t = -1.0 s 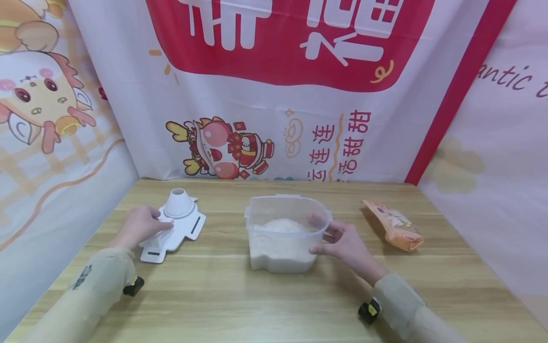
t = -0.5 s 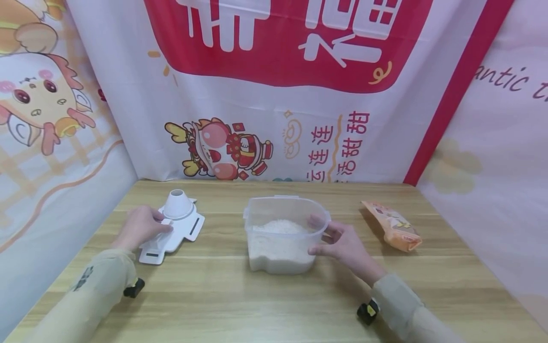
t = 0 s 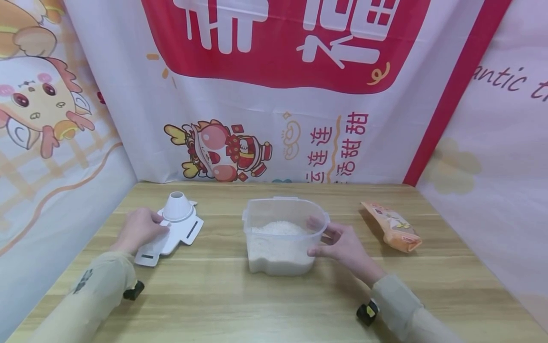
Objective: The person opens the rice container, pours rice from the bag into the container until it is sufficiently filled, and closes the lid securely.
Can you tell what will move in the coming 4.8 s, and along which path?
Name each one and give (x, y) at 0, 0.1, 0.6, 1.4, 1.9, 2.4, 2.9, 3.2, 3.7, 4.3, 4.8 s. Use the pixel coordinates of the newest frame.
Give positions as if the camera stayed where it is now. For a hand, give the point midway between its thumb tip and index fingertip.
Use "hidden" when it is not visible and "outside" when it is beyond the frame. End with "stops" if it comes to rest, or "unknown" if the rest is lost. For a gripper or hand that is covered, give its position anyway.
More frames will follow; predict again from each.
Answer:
white lid with spout: (173, 228) (172, 227) (170, 223) (173, 217) (184, 207) (190, 204) (192, 197) (195, 195) (206, 195) (215, 194) (228, 196)
left hand: (162, 227) (161, 225) (157, 219) (161, 209) (168, 200) (174, 195) (176, 190) (178, 188) (188, 186) (196, 185) (209, 185)

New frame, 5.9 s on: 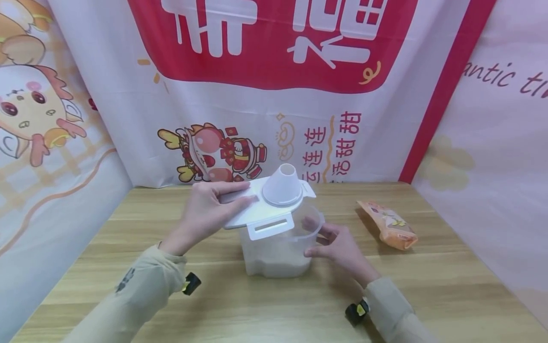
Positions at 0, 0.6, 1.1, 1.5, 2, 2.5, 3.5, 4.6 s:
white lid with spout: (265, 203) (274, 204) (278, 205) (282, 210) (284, 214) stops
left hand: (247, 193) (258, 194) (262, 196) (265, 198) (269, 202) stops

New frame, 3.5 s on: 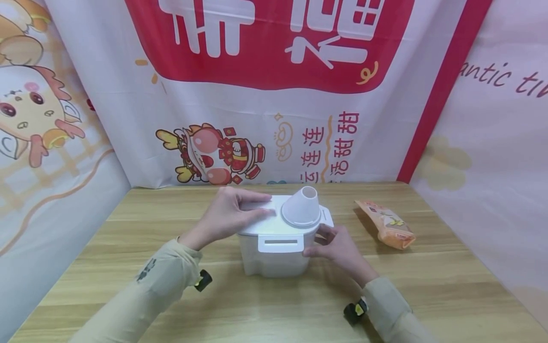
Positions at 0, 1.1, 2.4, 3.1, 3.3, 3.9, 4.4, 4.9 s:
left hand: (266, 205) (266, 205) (228, 210) (224, 214) (224, 215) (224, 219) stops
right hand: (300, 235) (300, 235) (323, 202) (301, 208) stops

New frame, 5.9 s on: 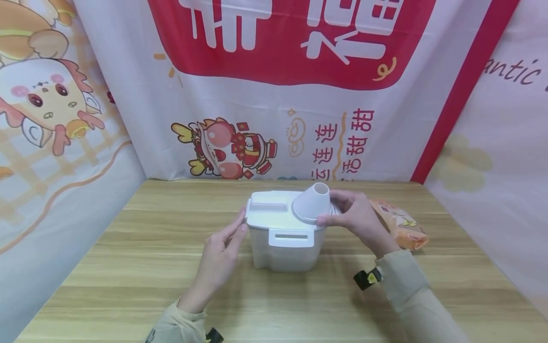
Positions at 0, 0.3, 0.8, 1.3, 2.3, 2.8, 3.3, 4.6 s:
left hand: (243, 215) (243, 216) (243, 215) (245, 216) (242, 214) (249, 207) (262, 197) (267, 198)
right hand: (313, 206) (314, 206) (313, 206) (313, 205) (313, 205) (312, 204) (317, 203) (338, 210)

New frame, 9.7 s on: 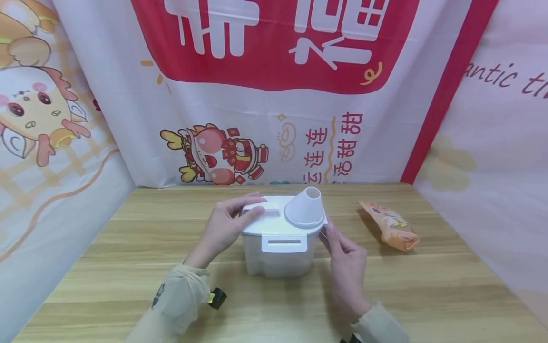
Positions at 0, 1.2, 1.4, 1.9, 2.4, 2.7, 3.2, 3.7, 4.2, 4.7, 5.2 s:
right hand: (323, 220) (320, 224) (320, 224) (320, 224) (321, 224) (322, 222) (319, 222) (317, 223) (317, 220) (315, 219) (311, 225)

